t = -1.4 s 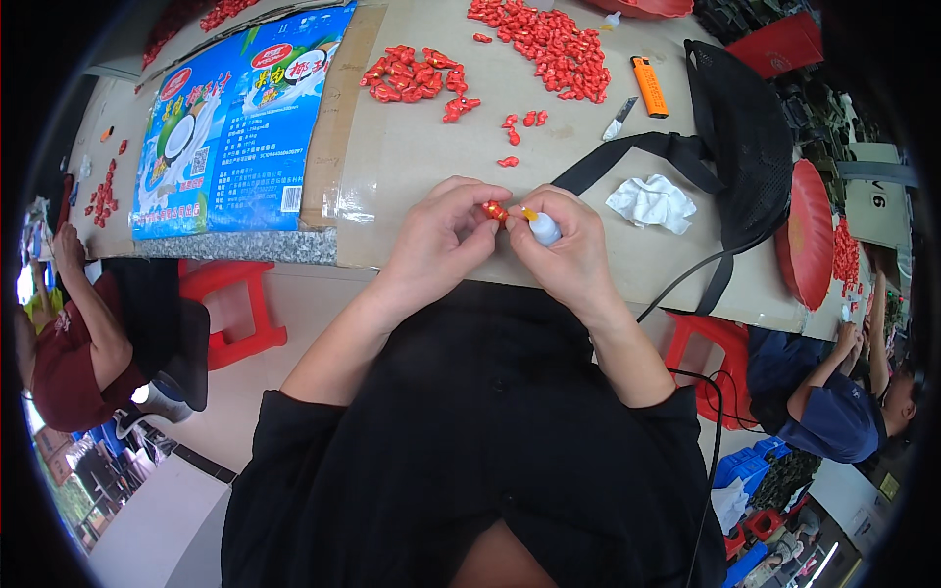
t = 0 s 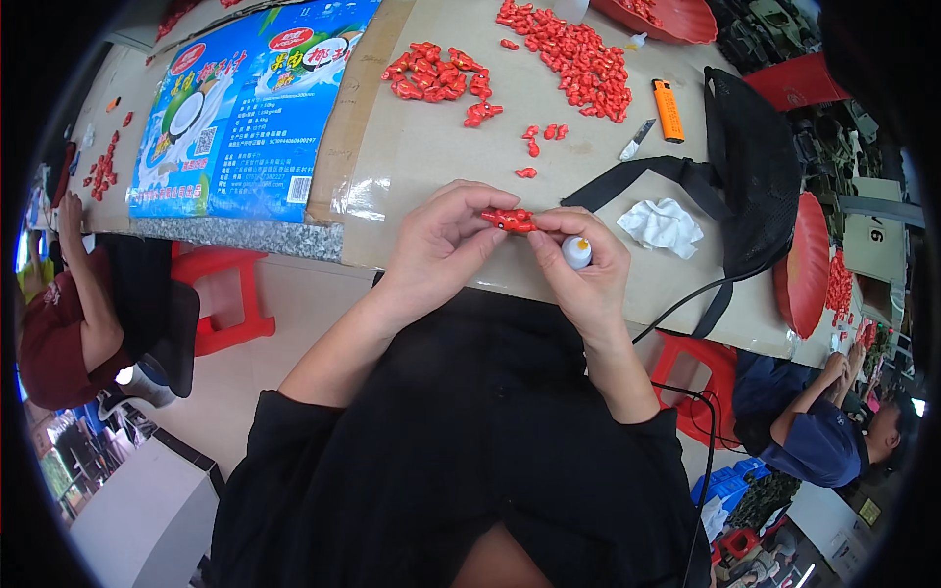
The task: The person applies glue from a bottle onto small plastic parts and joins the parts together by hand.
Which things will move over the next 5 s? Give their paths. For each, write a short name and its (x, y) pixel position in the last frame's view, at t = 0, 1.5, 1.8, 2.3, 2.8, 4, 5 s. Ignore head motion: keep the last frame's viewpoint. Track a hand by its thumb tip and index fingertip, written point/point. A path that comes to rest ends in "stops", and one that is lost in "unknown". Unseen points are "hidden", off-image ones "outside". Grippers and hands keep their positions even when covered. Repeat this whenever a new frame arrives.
white glue bottle with yellow nozzle: (576, 251) (580, 244) (580, 242) (648, 245) (670, 232) (670, 246) (625, 239)
red and gold plastic figure: (510, 220) (514, 220) (515, 218) (510, 221) (510, 221) (497, 209) (580, 173)
crumpled white tissue: (660, 226) (660, 226) (660, 226) (660, 226) (663, 220) (621, 238) (650, 207)
left hand: (500, 235)/(517, 203) (510, 228)/(522, 208) (510, 225)/(523, 208) (510, 236)/(513, 210) (508, 239)/(511, 212) (495, 217)/(503, 200) (564, 163)/(575, 152)
right hand: (537, 239)/(539, 222) (537, 231)/(539, 228) (537, 230)/(539, 227) (618, 220)/(632, 207) (663, 224)/(676, 205) (637, 231)/(648, 219) (592, 224)/(590, 212)

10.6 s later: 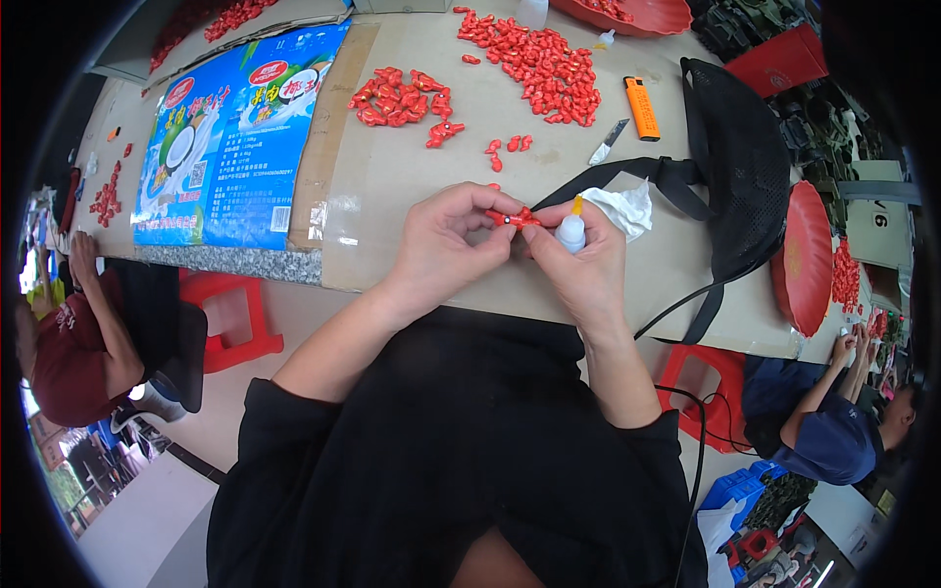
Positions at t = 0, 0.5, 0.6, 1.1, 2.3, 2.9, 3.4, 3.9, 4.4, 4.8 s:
white glue bottle with yellow nozzle: (570, 232) (570, 235) (570, 235) (579, 228) (579, 231) (579, 216) (590, 210) (605, 204) (584, 213) (571, 233)
red and gold plastic figure: (513, 219) (513, 221) (513, 221) (518, 222) (623, 2) hidden hidden hidden hidden hidden
red plastic figure body: (444, 132) (444, 132) (444, 132) (444, 132) (444, 132) (446, 131) (438, 170) (443, 191) (467, 196) (465, 200)
left hand: (510, 234)/(518, 207) (515, 234)/(521, 211) (515, 234)/(519, 209) (512, 215)/(524, 203) (608, 7)/outside (447, 139)/(438, 119) (436, 185)/(454, 164) (454, 202)/(469, 164) (477, 215)/(471, 183) (473, 218)/(466, 190)
right hand: (529, 227)/(537, 224) (529, 229)/(537, 225) (530, 229)/(538, 225) (538, 222)/(539, 219) (561, 233)/(562, 205) (566, 223)/(574, 187) (594, 219)/(604, 188) (640, 206)/(618, 182) (593, 217)/(594, 193) (560, 244)/(581, 214)

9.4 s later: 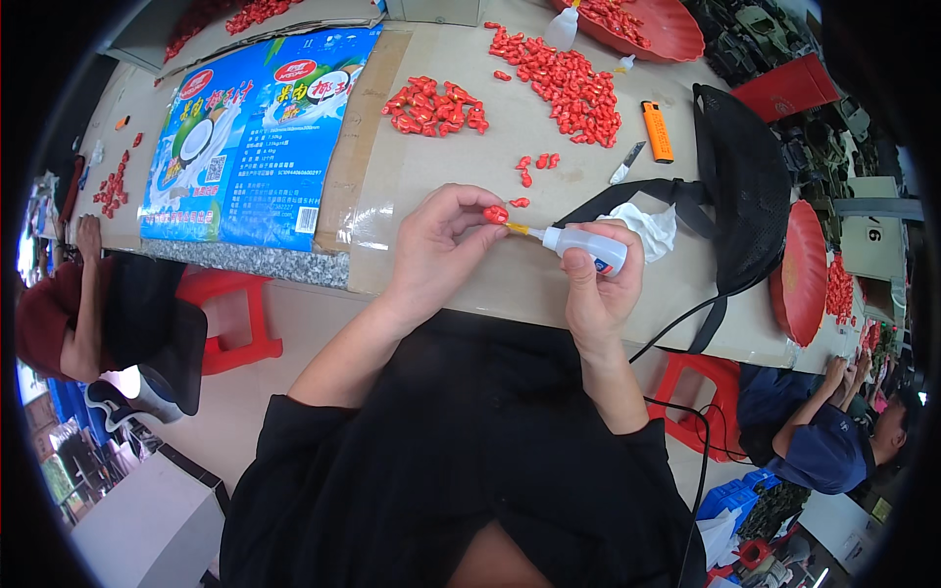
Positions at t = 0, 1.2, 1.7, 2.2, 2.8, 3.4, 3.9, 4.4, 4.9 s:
white glue bottle with yellow nozzle: (588, 247) (596, 217) (555, 206) (590, 225) (606, 251) (595, 263) (590, 267) stops
red plastic figure body: (496, 215) (477, 202) (474, 201) (494, 207) (522, 230) (519, 242) (518, 248) (519, 249) (512, 245)
small red plastic part: (519, 201) (519, 201) (533, 207) (550, 214) (554, 236) (539, 244) (534, 249) stops
left hand: (500, 230)/(498, 203) (487, 224)/(473, 188) (482, 221)/(471, 187) (489, 221)/(489, 187) (508, 238)/(514, 225) (506, 244)/(517, 233) (508, 246)/(523, 239) (506, 248)/(523, 243) (511, 254)/(520, 236)
right hand: (567, 254)/(590, 231) (586, 224)/(602, 191) (535, 214)/(538, 195) (565, 211)/(564, 203) (565, 244)/(568, 231) (549, 253)/(555, 245) (546, 259)/(548, 249) stops

